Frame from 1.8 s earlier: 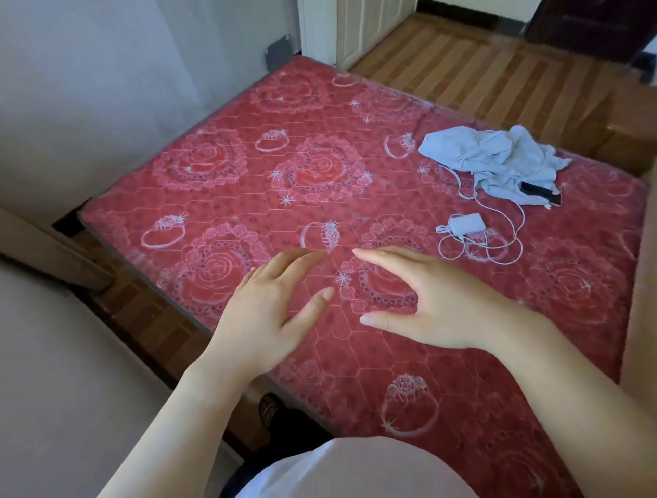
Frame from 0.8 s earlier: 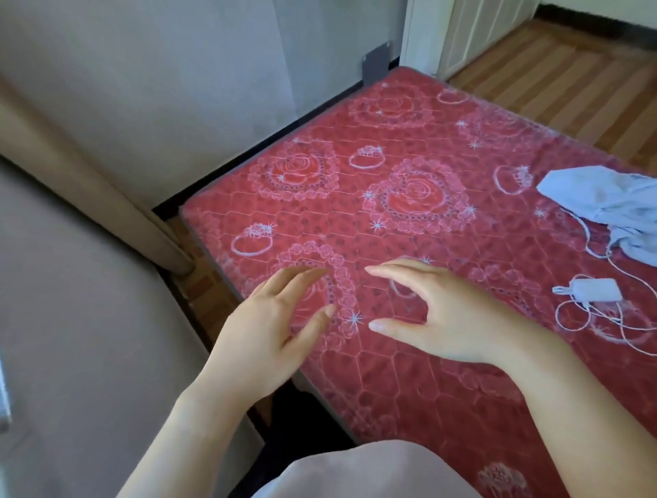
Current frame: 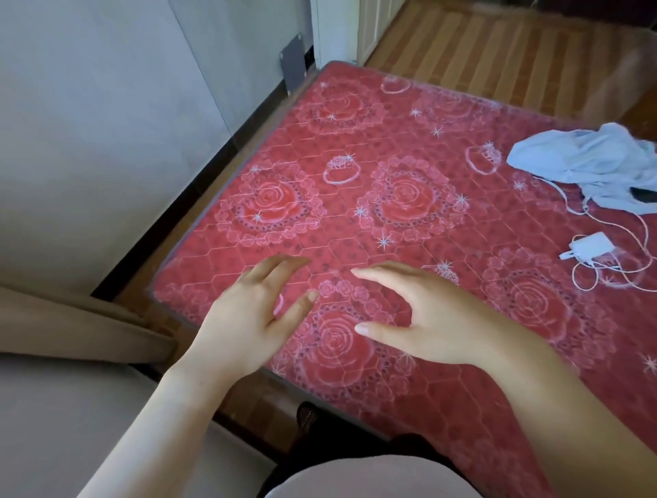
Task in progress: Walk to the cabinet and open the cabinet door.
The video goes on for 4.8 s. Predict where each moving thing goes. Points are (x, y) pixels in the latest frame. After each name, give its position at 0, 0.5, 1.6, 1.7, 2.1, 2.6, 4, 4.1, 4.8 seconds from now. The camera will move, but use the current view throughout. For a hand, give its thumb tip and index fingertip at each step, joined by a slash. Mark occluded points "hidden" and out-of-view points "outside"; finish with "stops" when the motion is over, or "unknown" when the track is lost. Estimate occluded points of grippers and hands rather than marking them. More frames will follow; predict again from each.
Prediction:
left hand: (316, 292)/(315, 257) (246, 259)/(247, 232) (28, 120)/(62, 117) (24, 110)/(58, 108) outside outside outside outside outside
right hand: (356, 326)/(345, 262) (273, 283)/(266, 235) (48, 141)/(69, 117) (45, 129)/(65, 105) outside/(5, 67) outside outside outside outside

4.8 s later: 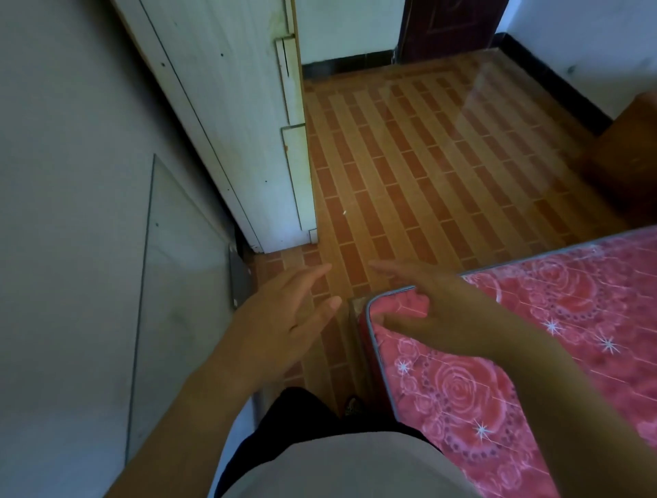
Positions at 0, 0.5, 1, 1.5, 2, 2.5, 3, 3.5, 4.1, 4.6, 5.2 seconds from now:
left hand: (340, 299)/(335, 260) (305, 141)/(311, 133) (343, 52)/(353, 50) outside outside outside outside outside outside outside outside
right hand: (376, 317)/(361, 257) (323, 161)/(325, 129) (354, 82)/(362, 61) outside outside outside outside outside outside outside outside

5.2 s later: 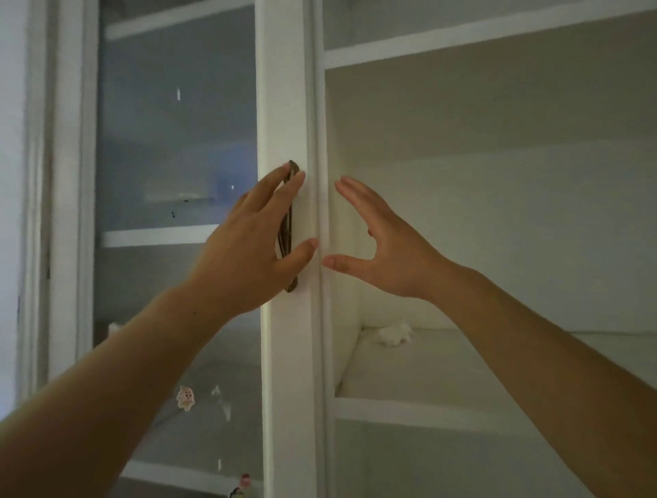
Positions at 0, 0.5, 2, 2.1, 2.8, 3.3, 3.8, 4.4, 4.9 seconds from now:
white-framed glass cabinet door: (195, 231) (169, 216) (175, 210) (167, 208) (143, 203) (123, 199) (89, 201) (23, 193) outside
left hand: (320, 236)/(301, 166) (306, 243)/(289, 171) (211, 228)/(199, 123) (169, 217)/(158, 102) outside outside unknown
right hand: (321, 257)/(337, 178) (318, 260)/(334, 183) (213, 340)/(250, 222) (176, 348)/(219, 221) outside/(57, 198) outside unknown

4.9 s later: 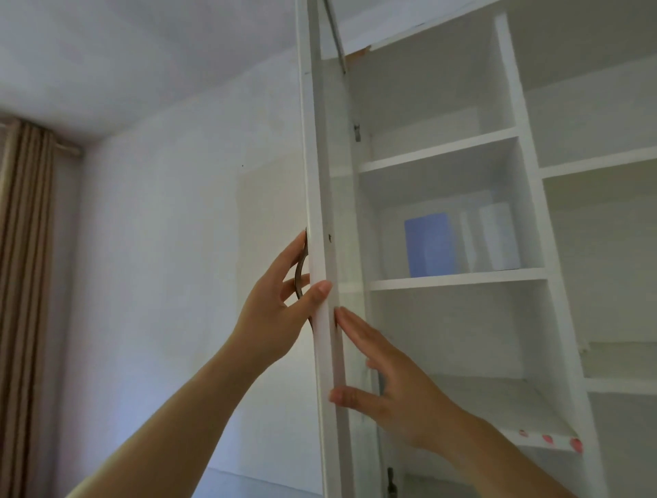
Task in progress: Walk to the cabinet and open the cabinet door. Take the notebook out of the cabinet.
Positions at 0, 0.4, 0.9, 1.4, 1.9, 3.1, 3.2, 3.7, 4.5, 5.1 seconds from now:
white-framed glass cabinet door: (339, 267) (324, 274) (329, 269) (315, 315) stops
illustrated spiral notebook: (396, 367) (396, 367) (396, 367) (396, 367) (396, 367) (396, 367) (396, 367) (400, 371) (417, 364) (422, 365)
left hand: (328, 284)/(315, 229) (290, 288)/(279, 240) (291, 286)/(279, 239) (274, 321)/(274, 272) (416, 333)/(411, 284) (428, 387)/(423, 364) (423, 381)/(416, 358) (411, 369)/(399, 341) (411, 361)/(412, 334) (410, 355)/(406, 331)
right hand: (322, 393)/(335, 307) (284, 391)/(303, 314) (283, 393)/(301, 311) (322, 396)/(325, 332) (435, 379)/(425, 333) (433, 361)/(427, 338) (422, 352)/(418, 333) (389, 339)/(385, 322) (415, 337)/(412, 322) (420, 337)/(416, 317)

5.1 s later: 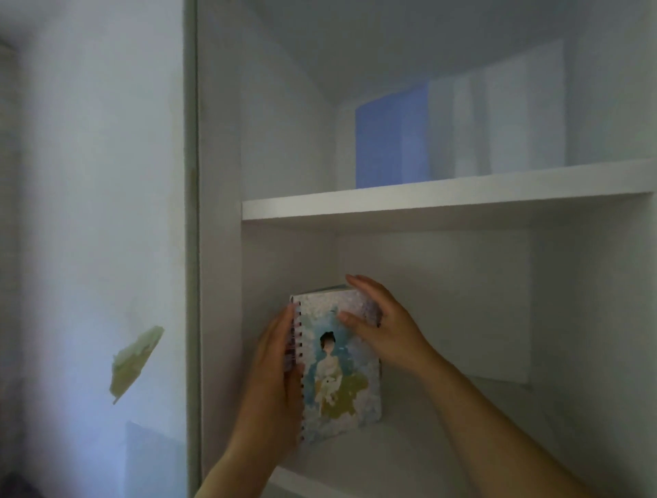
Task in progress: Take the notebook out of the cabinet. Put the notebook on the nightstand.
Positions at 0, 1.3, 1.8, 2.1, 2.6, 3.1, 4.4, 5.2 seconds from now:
illustrated spiral notebook: (337, 363) (353, 378) (356, 392) outside hidden hidden hidden hidden
left hand: (309, 347)/(302, 301) (310, 358)/(305, 315) (303, 372)/(297, 321) outside/(243, 462) unknown
right hand: (338, 313)/(343, 276) (367, 316)/(365, 293) (369, 341)/(377, 295) (363, 483)/(363, 411) unknown

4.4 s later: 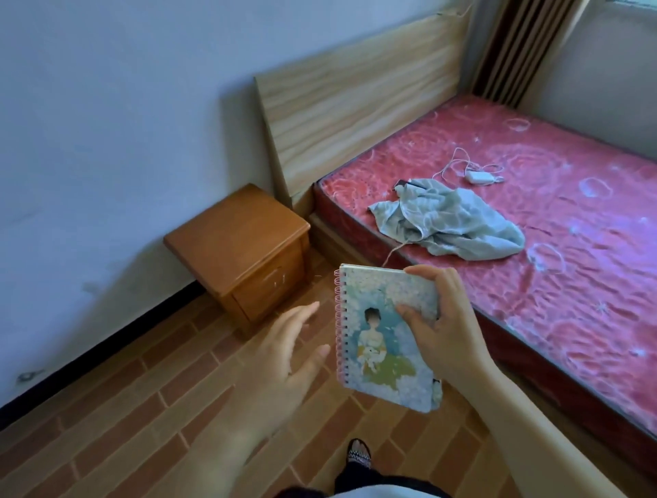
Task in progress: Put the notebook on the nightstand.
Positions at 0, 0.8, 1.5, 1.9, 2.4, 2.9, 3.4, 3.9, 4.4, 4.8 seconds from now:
illustrated spiral notebook: (388, 337) (251, 143) (254, 137) (251, 173) (254, 186) (256, 199) (247, 196) stops
left hand: (335, 343)/(324, 296) (215, 146)/(212, 133) (229, 139)/(217, 133) (233, 172)/(223, 167) (243, 186)/(237, 181) (258, 206)/(247, 199) (248, 205)/(238, 197) (248, 204)/(239, 196) (236, 180)/(233, 179) (215, 135)/(213, 135)
right hand: (397, 304)/(406, 272) (256, 131)/(253, 108) (252, 131)/(247, 122) (249, 169)/(243, 162) (252, 186)/(249, 176) (266, 206)/(255, 194) (252, 205)/(247, 191) (251, 202)/(245, 190) (248, 176)/(245, 173) (230, 138)/(228, 138)

